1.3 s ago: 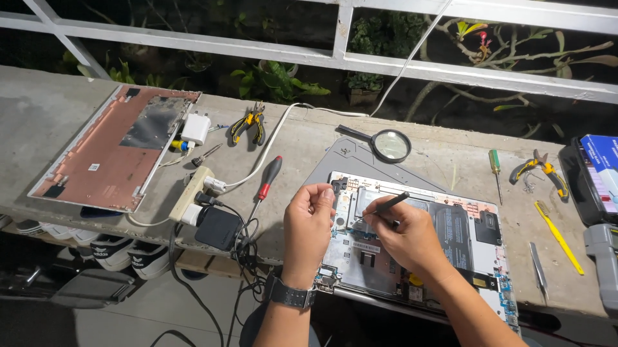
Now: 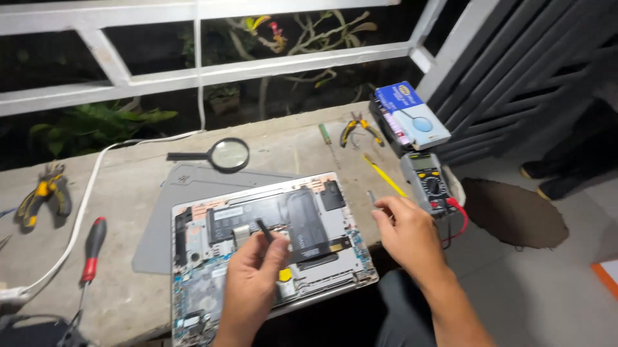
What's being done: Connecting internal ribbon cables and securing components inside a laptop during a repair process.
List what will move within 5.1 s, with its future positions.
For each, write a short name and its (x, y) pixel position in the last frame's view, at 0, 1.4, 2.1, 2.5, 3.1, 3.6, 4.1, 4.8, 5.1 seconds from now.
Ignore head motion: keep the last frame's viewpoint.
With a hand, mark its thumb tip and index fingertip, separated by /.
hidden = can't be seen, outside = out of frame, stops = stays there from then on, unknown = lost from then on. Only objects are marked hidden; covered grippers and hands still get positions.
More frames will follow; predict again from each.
black precision screwdriver: (267, 234) (144, 240) (164, 235) (202, 238) (215, 246) (214, 243) (223, 254) stops
silver metal tweezers: (375, 202) (234, 246) (235, 248) (237, 268) (266, 255) (253, 267) (257, 289) stops
left hand: (283, 242)/(290, 244) (156, 240)/(165, 270) (175, 237)/(188, 247) (220, 234)/(230, 248) (232, 239)/(246, 245) (232, 239)/(247, 246) (235, 255)/(247, 255) stops
right hand: (377, 214)/(377, 209) (224, 253)/(225, 245) (227, 254)/(224, 245) (235, 266)/(234, 260) (256, 261)/(259, 248) (260, 270)/(256, 265) (280, 298)/(273, 296) stops

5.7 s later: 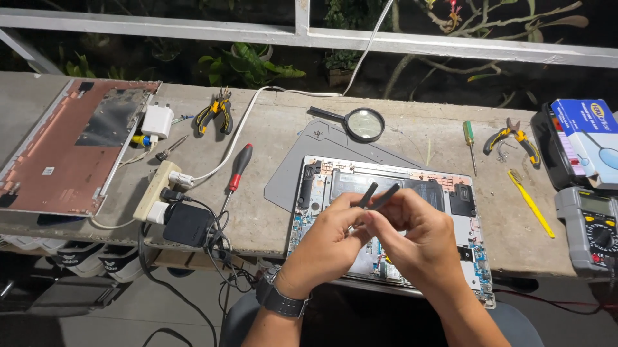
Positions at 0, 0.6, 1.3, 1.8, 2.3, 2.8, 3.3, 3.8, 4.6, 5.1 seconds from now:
black precision screwdriver: (365, 200) (387, 201) (422, 213) (405, 222) (398, 226) (399, 228) (376, 231) (383, 219) (380, 226) (379, 227)
silver metal tweezers: (380, 200) (374, 204) (326, 181) (340, 210) (343, 210) (342, 211) (344, 215) (354, 217) (334, 207) (286, 188)
left hand: (373, 228)/(388, 216) (378, 227)/(370, 249) (335, 191)/(356, 184) (346, 213)/(337, 232) (345, 219)/(345, 222) (345, 217)/(343, 225) (357, 222)/(361, 219) (380, 229)/(382, 198) (345, 210)/(349, 201) (285, 187)/(285, 179)
right hand: (368, 216)/(369, 204) (379, 206)/(365, 203) (435, 207)/(419, 201) (384, 236)/(395, 218) (379, 240)/(387, 223) (380, 240)/(388, 222) (367, 241)/(371, 226) (395, 238)/(402, 205) (384, 227)/(379, 201) (370, 230)/(377, 200)

